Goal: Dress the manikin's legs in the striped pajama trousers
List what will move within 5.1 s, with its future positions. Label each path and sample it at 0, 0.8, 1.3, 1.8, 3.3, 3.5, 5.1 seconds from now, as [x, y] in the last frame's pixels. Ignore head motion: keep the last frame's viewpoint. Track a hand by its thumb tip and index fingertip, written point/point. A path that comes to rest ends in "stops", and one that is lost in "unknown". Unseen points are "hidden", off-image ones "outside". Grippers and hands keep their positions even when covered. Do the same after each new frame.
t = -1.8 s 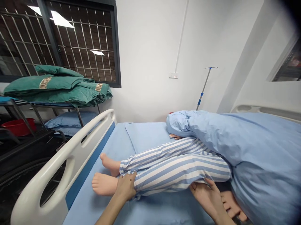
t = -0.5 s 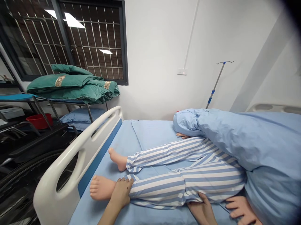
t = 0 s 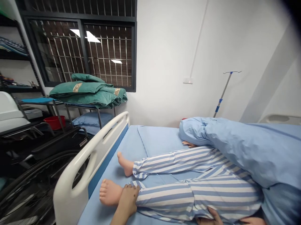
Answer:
manikin in striped pajama trousers: [195, 194] [206, 179] [205, 169] [205, 171] [198, 188] [197, 189] [177, 160]
left hand: [132, 205]/[138, 189] [146, 196]/[148, 180] [160, 191]/[160, 177] [155, 192]/[157, 177] [130, 200]/[137, 187] [129, 201]/[136, 187] unknown
right hand: [205, 206]/[202, 200] [233, 188]/[227, 187] [239, 179]/[233, 178] [232, 184]/[227, 182] [210, 205]/[212, 206] [206, 206]/[207, 205] [128, 174]/[126, 163]

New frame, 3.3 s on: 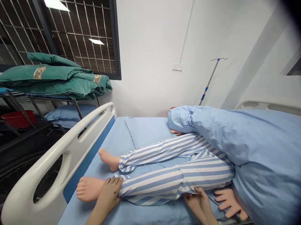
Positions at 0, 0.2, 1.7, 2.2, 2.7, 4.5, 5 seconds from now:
manikin in striped pajama trousers: [183, 175] [182, 176] [164, 151] [168, 151] [171, 152] [167, 151] [167, 150]
right hand: [194, 188]/[195, 189] [190, 189]/[191, 189] [112, 171]/[110, 159] [115, 169]/[118, 163] [117, 181]/[119, 166] [119, 177]/[118, 166] [116, 179]/[118, 166]

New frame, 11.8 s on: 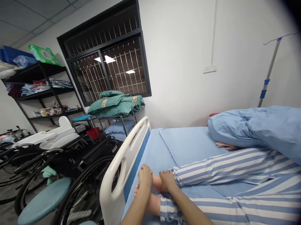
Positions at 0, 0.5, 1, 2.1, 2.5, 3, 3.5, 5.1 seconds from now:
left hand: [147, 171]/[147, 169] [146, 170]/[146, 172] [154, 171]/[151, 173] [147, 170]/[148, 172] [149, 191]/[149, 175] [141, 183]/[141, 186] [146, 185]/[146, 188] [139, 182]/[137, 186]

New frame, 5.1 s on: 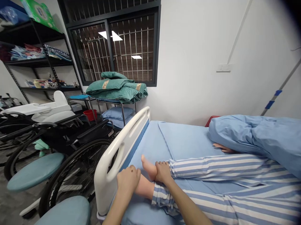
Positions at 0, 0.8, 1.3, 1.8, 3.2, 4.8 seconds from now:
left hand: [136, 169]/[133, 172] [139, 168]/[136, 170] [137, 180]/[130, 176] unknown

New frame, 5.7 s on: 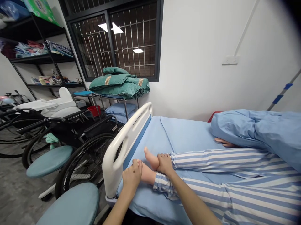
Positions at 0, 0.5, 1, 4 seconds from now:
manikin in striped pajama trousers: [225, 164] [222, 163] [230, 195] [228, 193]
left hand: [140, 163]/[136, 163] [145, 193]/[147, 192] unknown
right hand: [157, 167]/[159, 159] [157, 167]/[158, 160] [157, 165]/[159, 157] [135, 169]/[138, 166]

